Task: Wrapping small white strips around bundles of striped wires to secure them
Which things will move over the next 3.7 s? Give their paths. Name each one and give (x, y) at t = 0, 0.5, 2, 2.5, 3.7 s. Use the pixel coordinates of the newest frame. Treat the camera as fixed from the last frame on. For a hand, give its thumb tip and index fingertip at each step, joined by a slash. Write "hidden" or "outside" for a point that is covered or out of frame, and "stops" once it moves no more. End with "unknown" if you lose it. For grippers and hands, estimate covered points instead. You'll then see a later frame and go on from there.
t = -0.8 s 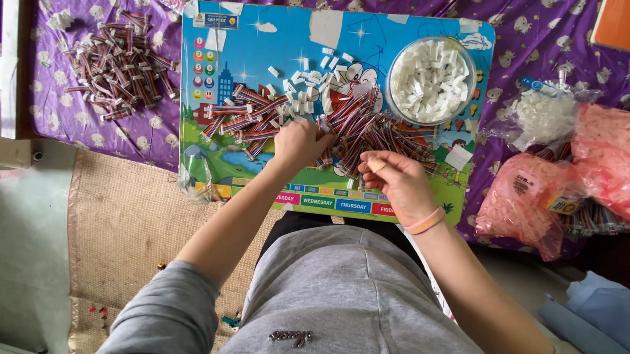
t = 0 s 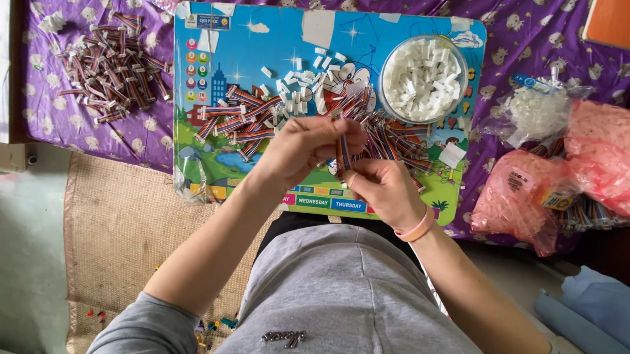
striped wire bundle: (344, 154) (367, 150) (358, 181) stops
left hand: (345, 123)/(354, 134) (375, 159)/(374, 170) (352, 183)/(355, 189) (354, 184)/(357, 187) (354, 185)/(360, 189)
right hand: (339, 174)/(343, 189) (371, 135)/(369, 143) (379, 178)/(368, 163) stops

